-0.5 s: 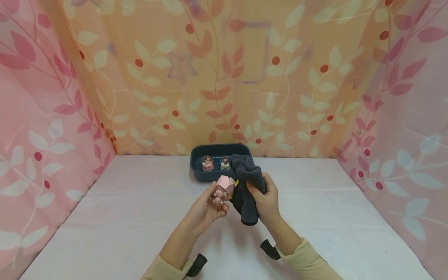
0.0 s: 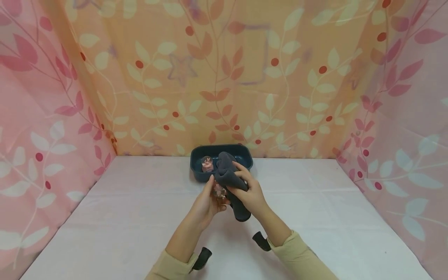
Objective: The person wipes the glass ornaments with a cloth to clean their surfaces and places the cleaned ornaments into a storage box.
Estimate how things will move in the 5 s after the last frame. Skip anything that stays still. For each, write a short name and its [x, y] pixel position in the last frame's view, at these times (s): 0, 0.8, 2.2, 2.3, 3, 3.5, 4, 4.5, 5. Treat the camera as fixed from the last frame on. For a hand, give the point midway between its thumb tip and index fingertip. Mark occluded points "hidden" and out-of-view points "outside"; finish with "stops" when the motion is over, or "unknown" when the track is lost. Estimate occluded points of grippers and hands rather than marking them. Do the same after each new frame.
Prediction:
dark gray and yellow cloth: [232, 184] [233, 177] [227, 181] [228, 180] [238, 181] [235, 182] [237, 184] [238, 193] [240, 193]
left hand: [217, 183] [212, 184] [213, 186] [213, 186] [218, 184] [216, 183] [219, 186] [222, 193] [223, 193]
right hand: [227, 183] [230, 168] [223, 180] [225, 178] [236, 171] [231, 179] [234, 175] [231, 183] [237, 176]

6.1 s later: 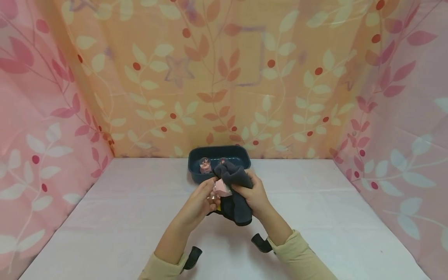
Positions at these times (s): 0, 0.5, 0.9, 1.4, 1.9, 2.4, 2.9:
glass globe ornament with pink base: [218, 191] [218, 188] [219, 186] [218, 187] [219, 180] [225, 165] [234, 161]
dark gray and yellow cloth: [235, 193] [236, 195] [235, 196] [234, 193] [243, 192] [264, 196] [270, 201]
left hand: [216, 182] [214, 183] [216, 184] [215, 181] [216, 178] [225, 162] [233, 160]
right hand: [231, 181] [236, 176] [233, 177] [234, 179] [248, 175] [268, 180] [275, 186]

